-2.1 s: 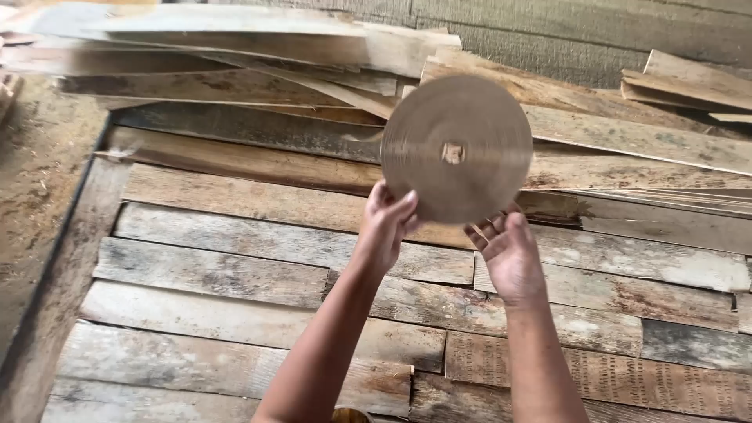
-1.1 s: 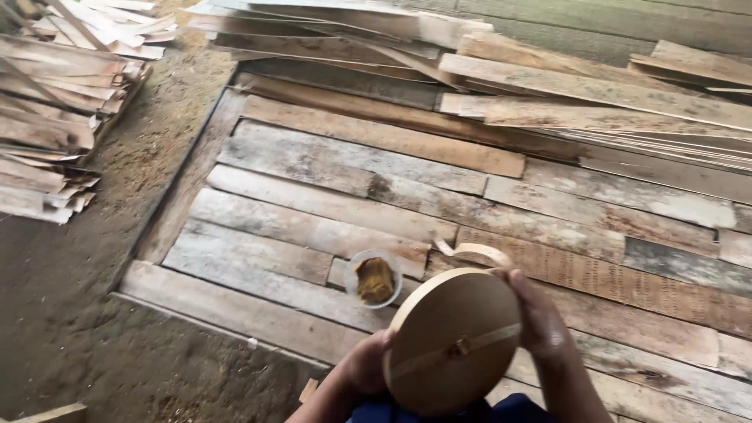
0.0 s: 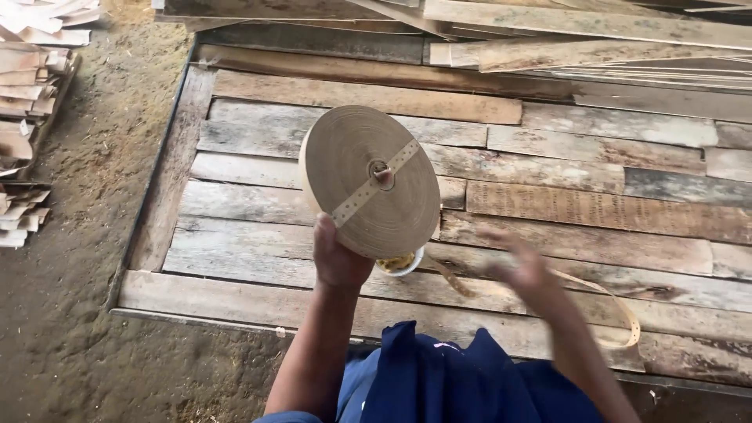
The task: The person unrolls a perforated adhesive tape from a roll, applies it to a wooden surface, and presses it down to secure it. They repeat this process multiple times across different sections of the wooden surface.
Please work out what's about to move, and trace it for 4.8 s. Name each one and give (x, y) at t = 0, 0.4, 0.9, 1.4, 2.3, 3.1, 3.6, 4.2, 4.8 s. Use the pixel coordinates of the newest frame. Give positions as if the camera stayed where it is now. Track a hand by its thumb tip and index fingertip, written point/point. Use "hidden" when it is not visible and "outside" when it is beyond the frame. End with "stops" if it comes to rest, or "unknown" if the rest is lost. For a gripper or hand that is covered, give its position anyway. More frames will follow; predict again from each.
roll of brown perforated tape: (371, 181) (373, 184) (375, 181) (369, 187) (370, 189) (365, 184) (361, 178) (345, 184) (384, 170)
long strip of perforated tape: (611, 300) (612, 300) (604, 301) (562, 307) (563, 305) (565, 298) (573, 301) (581, 298) (560, 275)
left hand: (318, 212)/(351, 179) (310, 209)/(341, 177) (349, 211)/(368, 176) (316, 212)/(355, 180) (322, 222)/(349, 187) (337, 218)/(343, 175) (354, 224)/(347, 170) (314, 214)/(324, 178) (407, 220)/(369, 160)
right hand: (479, 264)/(478, 234) (490, 275)/(489, 281) (465, 277)/(451, 243) (503, 290)/(503, 296) (500, 281)/(504, 289) (454, 273)/(453, 274) (448, 255)/(460, 213) (506, 296)/(515, 292) (418, 267)/(408, 271)

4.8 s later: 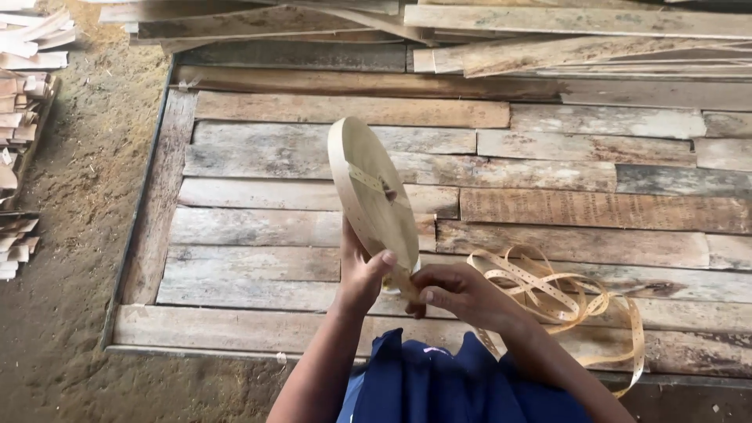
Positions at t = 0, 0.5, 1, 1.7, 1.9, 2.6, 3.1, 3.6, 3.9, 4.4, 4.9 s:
roll of brown perforated tape: (374, 194) (401, 158) (438, 146) (450, 131) (440, 131) (440, 147) (433, 157) stops
long strip of perforated tape: (558, 300) (557, 255) (570, 235) (563, 226) (559, 236) (565, 234) (492, 261) (472, 297) (450, 295) (500, 306) (521, 313)
left hand: (399, 250)/(357, 187) (430, 206)/(391, 147) (454, 198)/(449, 143) (470, 178)/(459, 123) (465, 169)/(446, 122) (457, 194)/(465, 156) (449, 253)/(452, 258) (356, 315)/(355, 327) (359, 294)/(364, 304) (367, 293)/(373, 303) (375, 285)/(379, 298)
right hand: (414, 297)/(404, 300) (422, 245)/(429, 262) (460, 205)/(462, 211) (454, 189)/(456, 195) (454, 181)/(458, 192) (475, 183)/(464, 178) (497, 166)/(499, 162) (539, 169)/(530, 164) (508, 183)/(547, 165) (398, 235)/(411, 225) (400, 292)/(371, 275)

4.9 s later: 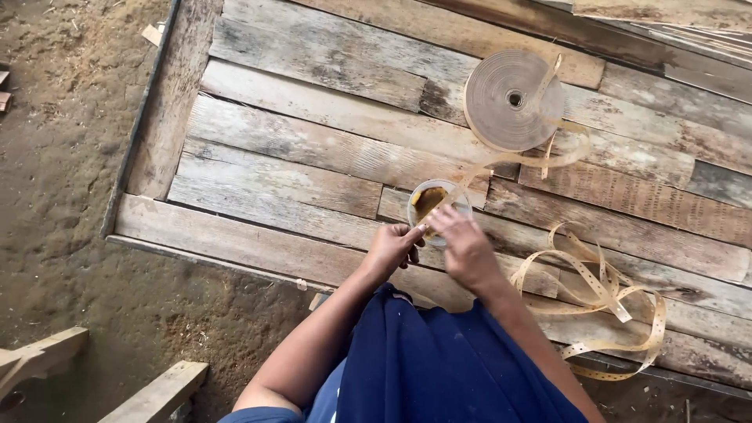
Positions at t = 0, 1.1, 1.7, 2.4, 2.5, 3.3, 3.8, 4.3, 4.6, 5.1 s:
long strip of perforated tape: (587, 294) (619, 312) (616, 309) (622, 319) (629, 327) (639, 347) (642, 346) (625, 321) (654, 348) (649, 333)
left hand: (424, 230)/(424, 244) (408, 251)/(418, 267) (430, 222)/(429, 218) (433, 236)/(445, 217) (459, 241)/(476, 221) (523, 267)/(550, 274) (519, 274)/(524, 256) (402, 244)/(409, 232) (409, 246)/(415, 234) (427, 241)/(434, 230)
right hand: (451, 243)/(424, 219) (443, 247)/(422, 223) (439, 244)/(417, 221) (445, 246)/(421, 218) (441, 248)/(423, 225) (438, 246)/(425, 225) (435, 254)/(419, 224) (431, 242)/(418, 210) (421, 246)/(417, 216) (422, 246)/(417, 218)

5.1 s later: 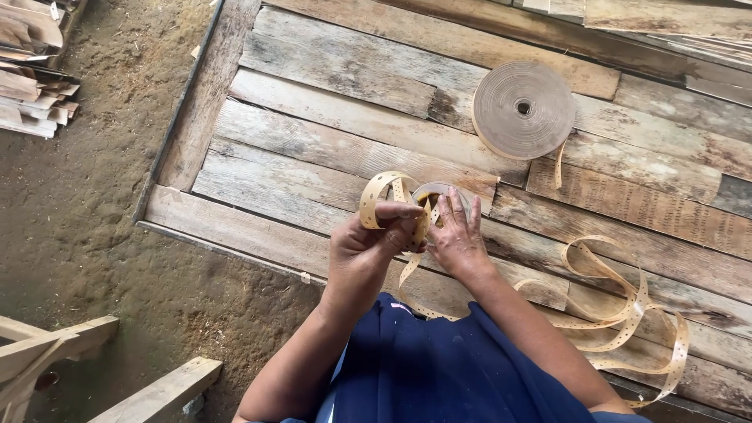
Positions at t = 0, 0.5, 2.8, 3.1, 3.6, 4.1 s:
long strip of perforated tape: (619, 317) (609, 307) (260, 165) (192, 182) (194, 150) (87, 139)
left hand: (407, 222)/(415, 213) (389, 209)/(396, 198) (172, 167)/(195, 151) (159, 98)/(205, 100) (170, 104)/(193, 89) (75, 70)/(80, 47)
right hand: (424, 247)/(421, 218) (423, 250)/(423, 219) (364, 18)/outside (184, 134)/(162, 134) (191, 154)/(159, 155) (108, 106)/(76, 62)

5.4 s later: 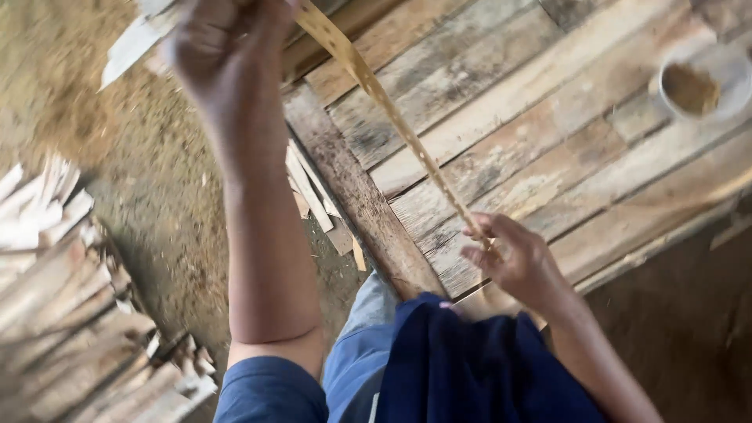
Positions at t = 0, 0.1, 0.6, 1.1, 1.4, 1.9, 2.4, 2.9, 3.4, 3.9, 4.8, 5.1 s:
long strip of perforated tape: (437, 176) (426, 173) (386, 218) (386, 218) (374, 190) (364, 172) (369, 172) (362, 162) (366, 172) (368, 173) (375, 191) (379, 200)
left hand: outside/(288, 13) outside/(257, 1) (173, 36)/(162, 40) (283, 73)/(279, 67) (294, 65)/(296, 63) (301, 67)/(303, 62) (298, 67)/(299, 62) (286, 69)/(286, 50) (306, 73)/(301, 59) (318, 90)/(299, 57) (339, 136)/(334, 111) (348, 140)/(341, 117)
right hand: (468, 252)/(470, 224) (462, 245)/(463, 224) (498, 324)/(491, 324) (454, 309)/(449, 317) (420, 261)/(420, 269) (410, 247)/(409, 256) (422, 257)/(422, 263) (427, 261)/(427, 270) (428, 265)/(429, 274) (422, 257)/(425, 263) (412, 250)/(411, 259) (408, 251)/(407, 259)

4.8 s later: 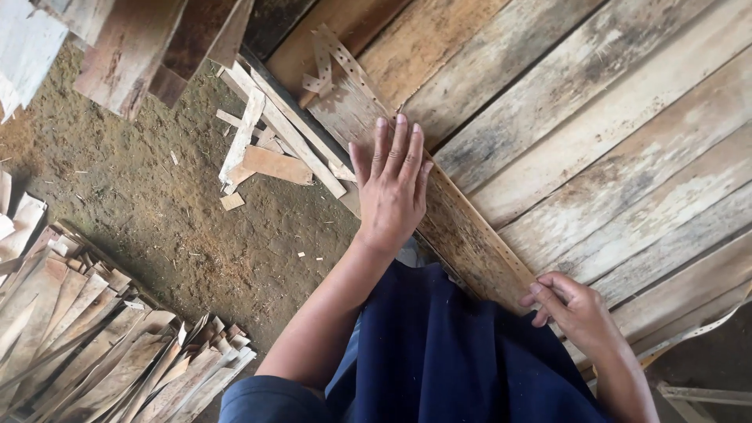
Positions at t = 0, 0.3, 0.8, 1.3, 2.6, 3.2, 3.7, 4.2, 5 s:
long strip of perforated tape: (484, 229) (491, 240) (507, 246) (522, 259) (583, 318) (599, 334) (606, 341) (614, 351) (609, 361)
left hand: (428, 162)/(415, 124) (437, 161)/(421, 128) (454, 173)/(420, 125) (476, 207)/(469, 173) (603, 230)/(585, 179) (630, 260)/(619, 216) (655, 288)/(635, 237) (667, 316)/(673, 269) (663, 318)/(667, 277)
right hand: (532, 291)/(531, 299) (530, 294)/(527, 302) (554, 312)/(545, 307) (552, 301)/(546, 310) (592, 335)/(591, 352) (607, 349)/(605, 364) (604, 345)/(612, 369) (617, 358)/(614, 363) (614, 368)/(621, 371)

